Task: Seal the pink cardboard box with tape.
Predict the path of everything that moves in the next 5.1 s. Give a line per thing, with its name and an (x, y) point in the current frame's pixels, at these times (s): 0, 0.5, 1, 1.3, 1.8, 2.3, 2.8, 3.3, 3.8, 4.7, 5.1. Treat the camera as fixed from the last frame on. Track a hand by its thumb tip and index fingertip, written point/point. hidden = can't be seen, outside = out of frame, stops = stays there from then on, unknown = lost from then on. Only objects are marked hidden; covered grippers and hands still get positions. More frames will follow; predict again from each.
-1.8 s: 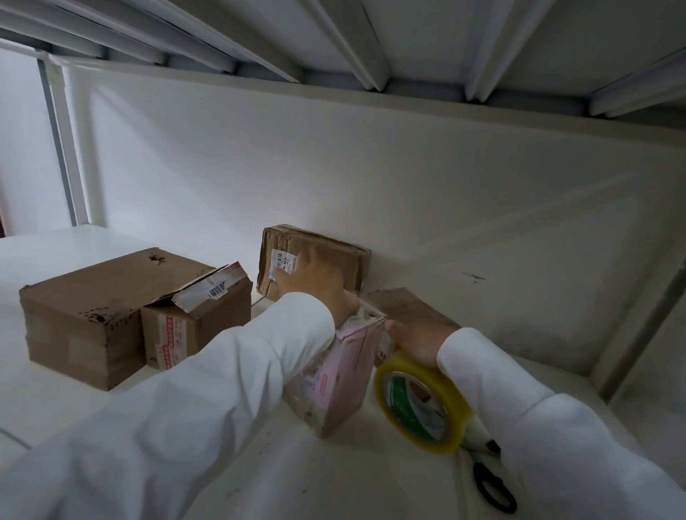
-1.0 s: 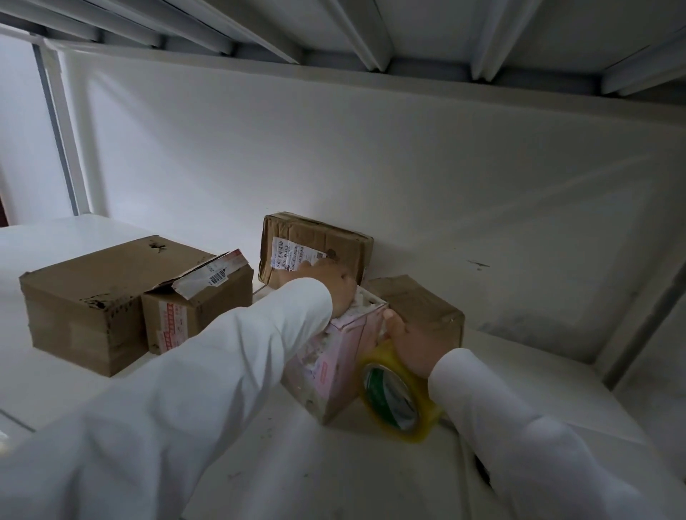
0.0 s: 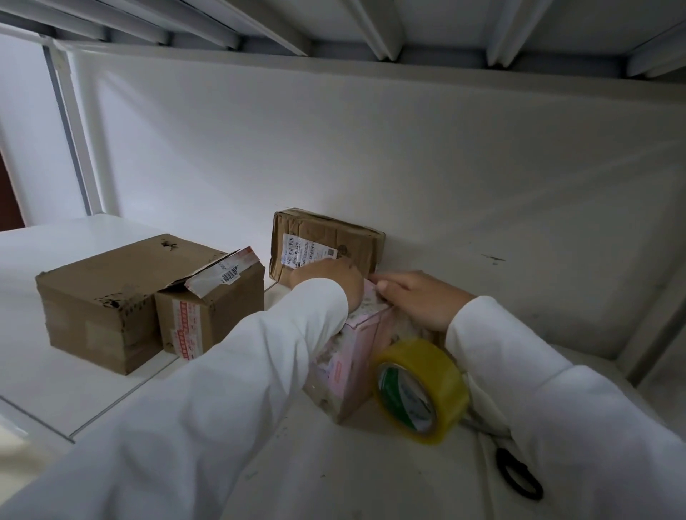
pink cardboard box: (348, 352) (347, 350) (348, 351) (347, 352) (343, 351) (341, 355) (354, 376) (353, 384) (352, 381) (354, 380) (358, 380)
roll of yellowish packing tape: (420, 391) (420, 391) (420, 391) (416, 400) (418, 393) (418, 397) (429, 330) (373, 308) (408, 334) (498, 437) (483, 476)
left hand: (348, 265)/(346, 268) (343, 264)/(339, 260) (350, 260)/(341, 267) (390, 282)/(364, 274) (404, 312)/(383, 286) (395, 313)/(362, 284) (358, 303)/(335, 292) (319, 295)/(323, 313) (330, 292)/(311, 298) (333, 289)/(309, 291) (336, 290)/(323, 281)
right hand: (371, 275)/(360, 275) (369, 297)/(359, 298) (370, 333)/(368, 303) (373, 338)/(379, 330) (397, 362)/(408, 364) (376, 350)/(402, 348) (391, 290)/(399, 313) (364, 261)/(360, 299) (374, 264)/(375, 311) (435, 366)/(449, 376) (429, 402)/(453, 401)

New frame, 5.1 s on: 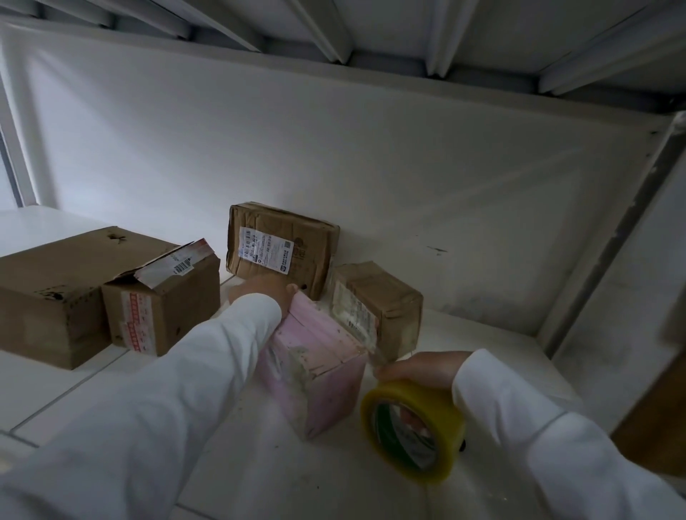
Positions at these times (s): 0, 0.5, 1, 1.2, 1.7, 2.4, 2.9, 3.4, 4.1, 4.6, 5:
pink cardboard box: (311, 362) (308, 363) (311, 364) (311, 363) (311, 368) (322, 364) (315, 365) (310, 366) (303, 370) stops
roll of yellowish packing tape: (413, 431) (418, 410) (434, 422) (418, 444) (411, 439) (406, 436) stops
left hand: (290, 280)/(278, 272) (291, 280)/(279, 275) (292, 280)/(275, 279) (293, 282)/(277, 279) (337, 321)/(311, 289) (351, 331)/(370, 326) (368, 344)/(358, 352) (356, 324)/(336, 294) (344, 303)/(339, 306) (375, 344)/(350, 353) (364, 319)/(342, 332)
right hand: (370, 373)/(393, 374) (377, 347)/(387, 366) (387, 356)/(397, 370) (371, 383)/(397, 379) (367, 377)/(381, 372) (353, 378)/(363, 372) (358, 379)/(364, 382) (355, 375)/(361, 376) (357, 375)/(367, 377) stops

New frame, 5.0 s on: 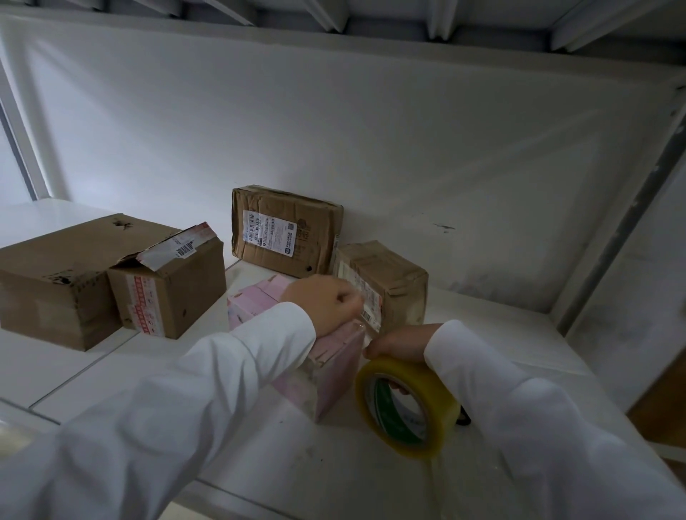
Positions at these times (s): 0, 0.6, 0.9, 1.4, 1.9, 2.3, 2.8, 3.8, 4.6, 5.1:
pink cardboard box: (301, 347) (301, 349) (300, 347) (289, 339) (288, 322) (284, 335) (282, 329) (288, 324) (291, 325) (294, 326)
roll of yellowish packing tape: (406, 407) (405, 406) (405, 406) (396, 355) (331, 236) (324, 233) (365, 296) (382, 334) (368, 353) (391, 349)
left hand: (366, 296)/(344, 310) (310, 285)/(289, 277) (302, 276)/(288, 285) (273, 273)/(244, 282) (288, 211)/(292, 234) (330, 296)/(303, 219) (319, 301)/(283, 219) (342, 292)/(300, 231) (320, 304)/(306, 244) (329, 303)/(316, 235)
right hand: (361, 349)/(372, 352) (362, 350)/(375, 350) (357, 351)/(370, 353) (372, 329)/(371, 329) (314, 175)/(307, 216) (303, 185)/(291, 222) (319, 241)/(331, 285) (340, 279)/(352, 320) (329, 313)/(342, 334) (347, 306)/(365, 324)

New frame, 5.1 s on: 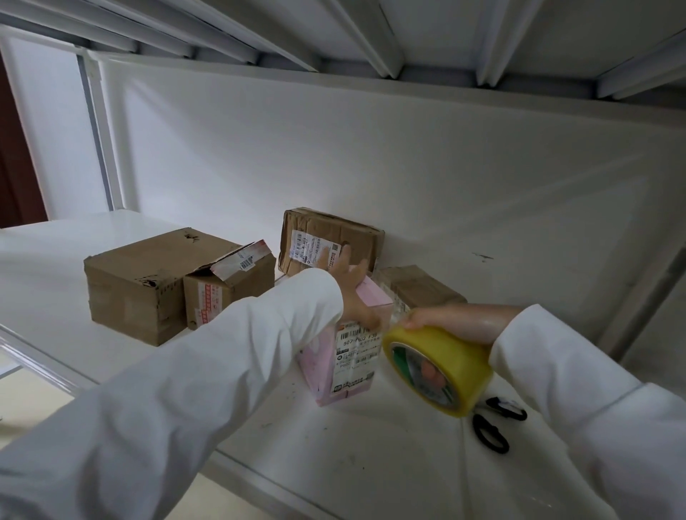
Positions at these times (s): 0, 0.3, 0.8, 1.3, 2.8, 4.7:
pink cardboard box: (341, 341) (342, 341) (342, 343) (374, 353) (369, 357) (368, 349)
roll of yellowish packing tape: (437, 369) (436, 380) (432, 375) (424, 303) (406, 314) (438, 409)
left hand: (375, 322)/(365, 258) (386, 326)/(385, 289) (370, 335)/(391, 287) (377, 299)/(374, 276) (405, 364)/(367, 290) (392, 354)/(359, 310)
right hand: (398, 326)/(412, 344) (397, 336)/(417, 351) (394, 330)/(411, 345) (405, 267)/(400, 290) (378, 273)/(380, 300) (393, 349)/(403, 367)

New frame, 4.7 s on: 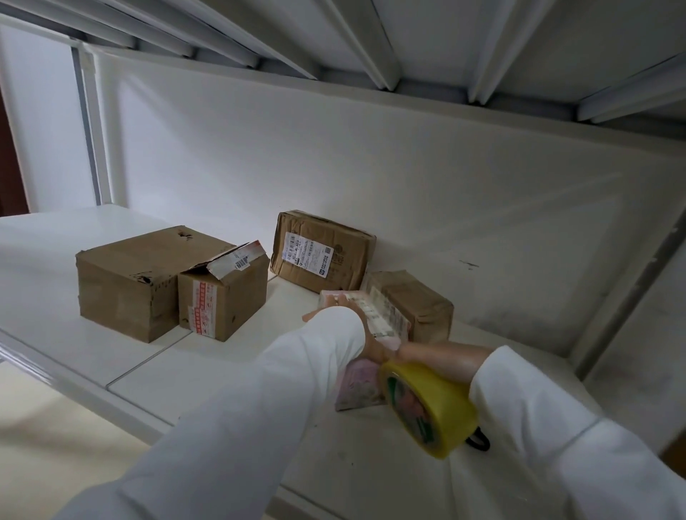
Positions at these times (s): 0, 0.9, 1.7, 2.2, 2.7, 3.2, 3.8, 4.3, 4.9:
pink cardboard box: (359, 350) (363, 351) (366, 351) (368, 351) (373, 343) (366, 328) (361, 333) stops
roll of yellowish packing tape: (427, 405) (429, 416) (452, 409) (440, 416) (434, 407) (407, 361) (405, 393) (399, 398) (399, 398)
left hand: (382, 355)/(351, 312) (393, 364)/(353, 295) (395, 363)/(360, 293) (380, 375)/(370, 298) (381, 341)/(373, 307) (362, 308)/(358, 310) (350, 309)/(324, 305) (364, 304)/(354, 288) (358, 307)/(350, 287)
right hand: (385, 349)/(394, 366) (383, 376)/(398, 377) (404, 376)/(419, 403) (397, 381)/(409, 407) (398, 363)/(406, 387) (377, 345)/(374, 346) (366, 368)/(382, 377) (363, 300)/(365, 304) (350, 259)/(358, 298)

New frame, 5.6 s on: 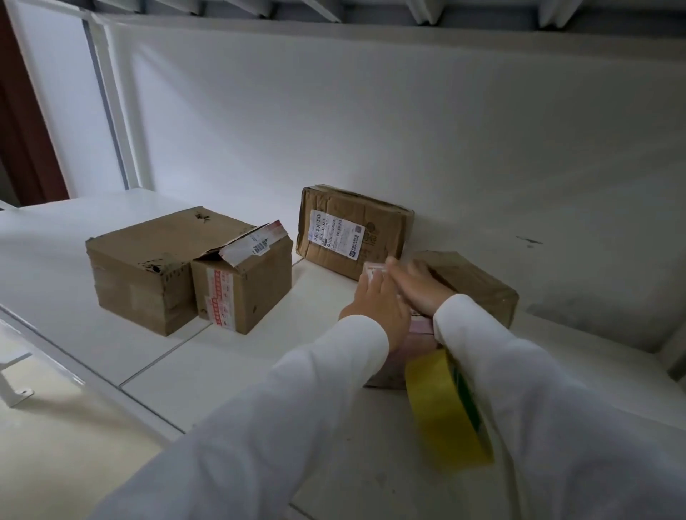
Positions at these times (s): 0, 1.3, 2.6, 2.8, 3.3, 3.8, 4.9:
pink cardboard box: (401, 324) (399, 325) (402, 293) (376, 332) (378, 335) (378, 325) (397, 335)
roll of yellowish packing tape: (448, 410) (448, 410) (461, 381) (452, 416) (457, 417) (472, 344) (508, 351)
left hand: (398, 295)/(388, 266) (398, 295)/(387, 270) (440, 338)/(404, 217) (361, 417)/(422, 306) (318, 418)/(384, 325) (368, 412)/(369, 291) (423, 326)/(365, 256)
right hand: (386, 252)/(398, 261) (407, 256)/(394, 292) (424, 287)/(420, 320) (423, 332)/(412, 339) (431, 322)/(427, 354) (475, 309)/(459, 322) (450, 296)/(464, 308)

